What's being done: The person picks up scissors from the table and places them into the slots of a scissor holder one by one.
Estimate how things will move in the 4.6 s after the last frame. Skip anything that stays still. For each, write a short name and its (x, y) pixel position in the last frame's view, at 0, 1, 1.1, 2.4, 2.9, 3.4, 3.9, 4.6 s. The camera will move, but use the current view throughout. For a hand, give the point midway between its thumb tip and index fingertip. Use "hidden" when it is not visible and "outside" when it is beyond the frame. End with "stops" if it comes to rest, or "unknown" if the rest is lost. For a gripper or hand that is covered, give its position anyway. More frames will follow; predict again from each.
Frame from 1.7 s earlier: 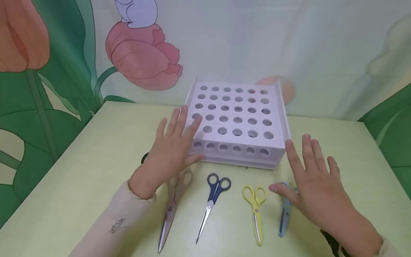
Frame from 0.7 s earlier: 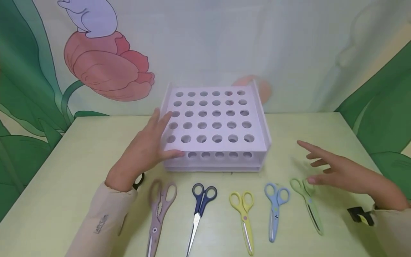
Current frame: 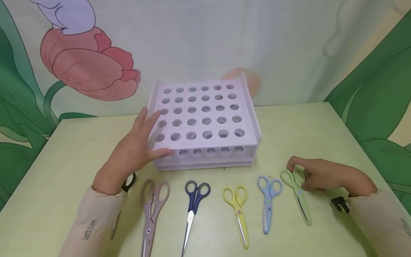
light green scissors: (298, 192) (298, 161) (296, 156) (265, 100) (248, 111) (242, 123) (241, 128) (242, 129)
right hand: (289, 177) (301, 144) (301, 139) (275, 88) (253, 101) (245, 114) (245, 121) (264, 129)

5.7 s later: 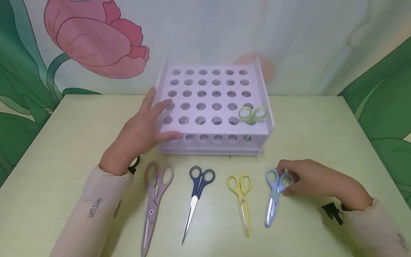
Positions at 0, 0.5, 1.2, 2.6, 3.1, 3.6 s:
light blue scissors: (275, 193) (285, 173) (297, 145) (297, 147) (300, 140) (287, 118)
right hand: (275, 181) (286, 160) (299, 137) (300, 138) (302, 128) (292, 106)

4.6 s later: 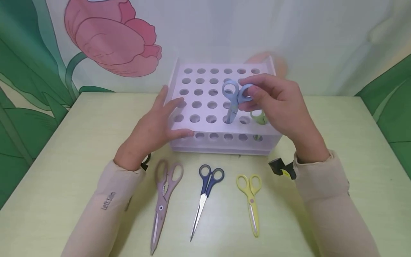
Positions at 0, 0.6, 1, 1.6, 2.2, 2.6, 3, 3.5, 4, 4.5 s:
light blue scissors: (235, 102) (229, 110) (227, 116) stops
yellow scissors: (251, 200) (251, 200) (251, 200) (251, 200) (251, 200) (251, 200) (252, 198) (254, 191) (258, 159) (250, 130)
right hand: (240, 91) (233, 106) (229, 113) (236, 115) (249, 157) (245, 166) (247, 180) (256, 178) (258, 147) (255, 123)

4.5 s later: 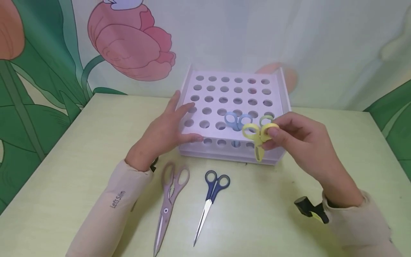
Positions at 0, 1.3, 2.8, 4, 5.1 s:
yellow scissors: (259, 139) (202, 114) (203, 120) stops
navy-handled scissors: (209, 201) (209, 201) (209, 201) (206, 210) (246, 163)
right hand: (263, 133) (206, 110) (226, 127) (222, 190) (250, 140)

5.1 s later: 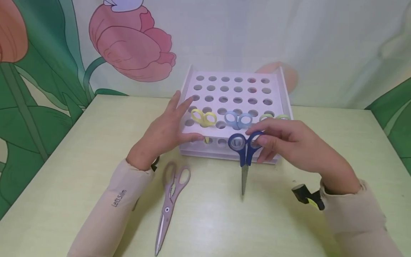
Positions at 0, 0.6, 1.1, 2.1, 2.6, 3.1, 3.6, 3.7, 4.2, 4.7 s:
navy-handled scissors: (245, 161) (280, 104) (287, 90) (275, 107) (272, 107) stops
right hand: (250, 138) (298, 81) (303, 74) (277, 96) (274, 98) (281, 92) (280, 87) (267, 94) (220, 133) (185, 167)

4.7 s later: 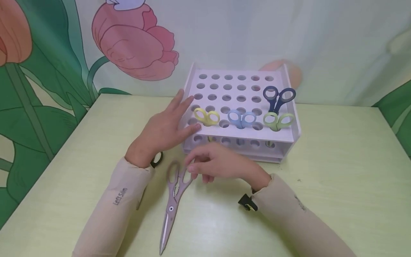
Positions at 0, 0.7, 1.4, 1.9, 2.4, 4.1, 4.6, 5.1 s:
large mauve kitchen scissors: (173, 203) (174, 201) (175, 205) (185, 205) (195, 200) hidden (282, 79) (279, 78)
right hand: (189, 166) (179, 172) (193, 180) (202, 181) (201, 171) unknown

